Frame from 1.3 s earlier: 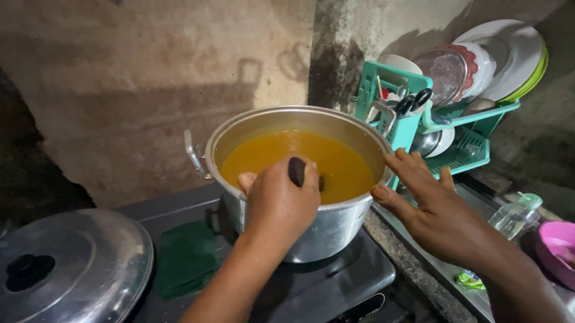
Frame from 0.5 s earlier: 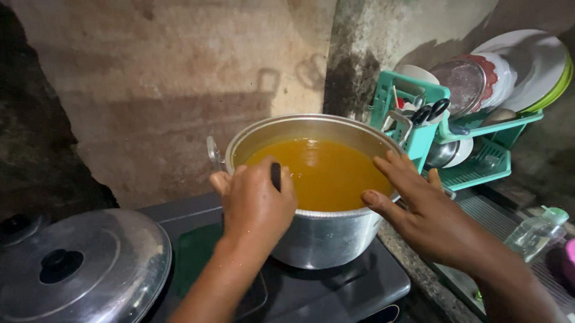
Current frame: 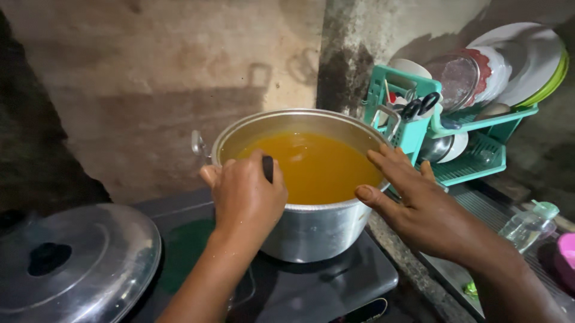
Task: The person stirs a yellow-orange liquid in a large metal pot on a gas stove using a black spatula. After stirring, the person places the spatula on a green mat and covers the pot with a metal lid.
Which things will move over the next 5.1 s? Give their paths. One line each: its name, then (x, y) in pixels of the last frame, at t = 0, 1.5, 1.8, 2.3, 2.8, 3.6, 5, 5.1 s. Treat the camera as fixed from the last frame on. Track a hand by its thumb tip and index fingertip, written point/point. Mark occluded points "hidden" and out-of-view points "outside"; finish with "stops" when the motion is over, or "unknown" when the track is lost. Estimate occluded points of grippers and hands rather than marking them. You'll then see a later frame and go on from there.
black spatula: (269, 172) (306, 164) (295, 164) (273, 165) (284, 166) (328, 162) (327, 181) (320, 182)
left hand: (277, 166)/(265, 163) (319, 154)/(313, 170) (310, 156)/(300, 165) (282, 158)/(273, 159) (294, 164)/(277, 158) (340, 157)/(331, 165) (248, 167)/(227, 137) (249, 170)/(227, 140)
right hand: (363, 195)/(368, 149) (358, 190)/(367, 140) (355, 193)/(364, 144) (343, 198)/(353, 149) (349, 199)/(357, 151) (337, 206)/(334, 156) (337, 168)/(335, 168) (330, 169)/(329, 170)

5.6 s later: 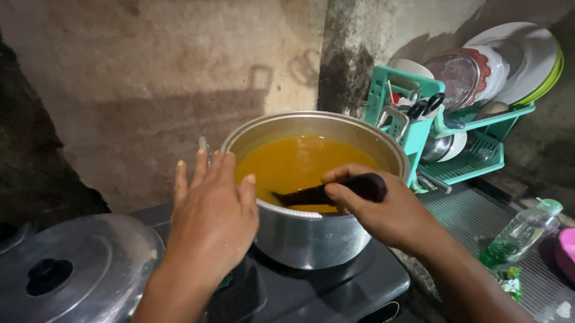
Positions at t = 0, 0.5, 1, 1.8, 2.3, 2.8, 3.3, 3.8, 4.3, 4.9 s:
black spatula: (310, 196) (335, 190) (367, 179) (370, 175) (340, 181) (309, 192) (307, 190) (333, 176) (378, 171) (371, 176)
left hand: (249, 179)/(226, 153) (250, 183)/(224, 156) (262, 185)/(235, 157) (260, 191)/(234, 164) (257, 190)/(231, 164) (258, 189)/(230, 162) (258, 187)/(231, 160) (256, 190)/(231, 159) (264, 191)/(237, 164) (268, 193)/(243, 165)
right hand: (329, 190)/(324, 185) (360, 184)/(360, 176) (392, 175)/(392, 167) (387, 166)/(394, 167) (358, 174)/(362, 168) (336, 187)/(334, 180) (331, 184)/(330, 173) (358, 174)/(358, 164) (404, 165)/(405, 158) (395, 169)/(396, 166)

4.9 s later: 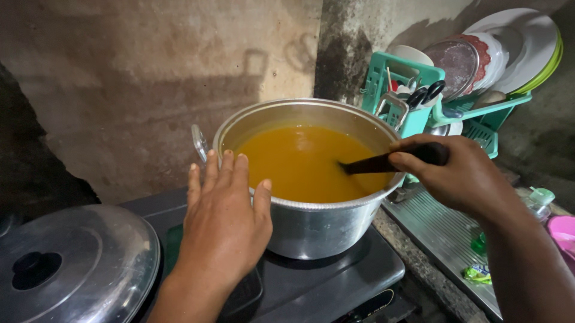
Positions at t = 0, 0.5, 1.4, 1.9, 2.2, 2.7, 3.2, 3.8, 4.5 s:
black spatula: (370, 165) (343, 179) (337, 183) (365, 168) (375, 161) (370, 164) (347, 170) (305, 184) (305, 169)
right hand: (394, 159)/(396, 155) (365, 172)/(364, 166) (375, 170)/(372, 165) (393, 152)/(395, 145) (395, 151)/(398, 143) (392, 159)/(394, 152) (363, 163)/(362, 153) (328, 183)/(322, 171) (333, 167)/(334, 153)

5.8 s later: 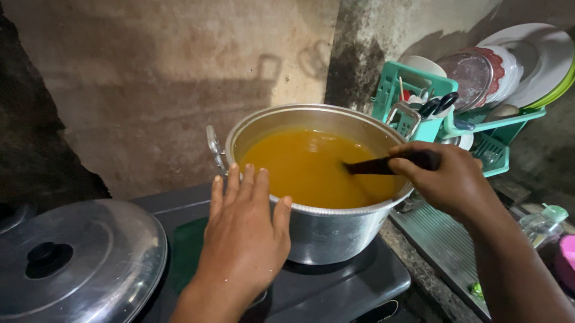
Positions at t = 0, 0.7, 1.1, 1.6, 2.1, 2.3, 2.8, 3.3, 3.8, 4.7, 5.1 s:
black spatula: (370, 167) (328, 186) (319, 195) (342, 186) (382, 175) (392, 171) (398, 173) (380, 178) (324, 185) (405, 150) (388, 152)
left hand: (285, 199)/(259, 168) (284, 202)/(257, 170) (285, 203)/(257, 171) (286, 203)/(260, 171) (288, 203)/(260, 169) (289, 203)/(262, 170) (291, 205)/(264, 170) (283, 209)/(255, 175) (275, 213)/(244, 181) (282, 179)/(257, 146) (344, 132)/(352, 154)
right hand: (396, 165)/(396, 154) (351, 183)/(351, 173) (346, 188)/(343, 179) (375, 177)/(368, 170) (408, 165)/(408, 161) (420, 164)/(419, 160) (420, 162)/(419, 160) (406, 165)/(404, 165) (354, 168)/(354, 163) (453, 158)/(447, 139) (412, 183)/(414, 158)

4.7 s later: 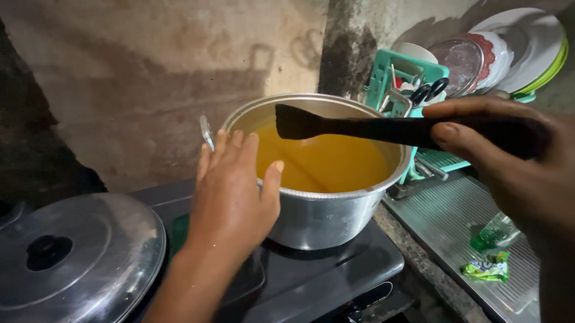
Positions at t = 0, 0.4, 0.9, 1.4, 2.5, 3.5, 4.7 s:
black spatula: (395, 130) (378, 130) (341, 157) (334, 138) (187, 196) (184, 220) (199, 261)
left hand: (278, 164)/(252, 132) (336, 115)/(345, 137) (337, 139)/(339, 144) (291, 151)/(277, 142) (87, 253)/(75, 239) (199, 246)/(178, 220) (225, 281)/(206, 249)
right hand: (441, 135)/(435, 117) (402, 159)/(403, 134) (406, 212)/(382, 185) (366, 212)/(361, 174) (251, 266)/(244, 223) (209, 265)/(211, 232) (221, 284)/(226, 256)

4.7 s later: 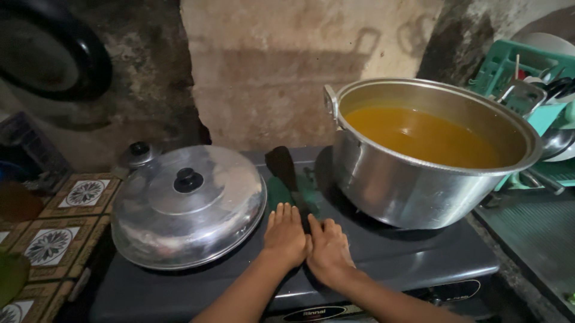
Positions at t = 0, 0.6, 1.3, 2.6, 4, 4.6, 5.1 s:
large metal lid with black knob: (188, 188) (188, 188) (184, 192) (310, 17) (446, 103) (441, 105) (471, 102)
left hand: (308, 236)/(293, 205) (213, 190)/(183, 164) (175, 194)/(151, 174) (296, 8)/outside (445, 92)/(427, 85) (437, 98)/(423, 88) (353, 142)/(350, 146)
right hand: (306, 237)/(311, 215) (215, 187)/(214, 157) (171, 186)/(164, 164) outside (448, 87)/(433, 77) (446, 91)/(428, 78) (389, 164)/(386, 150)

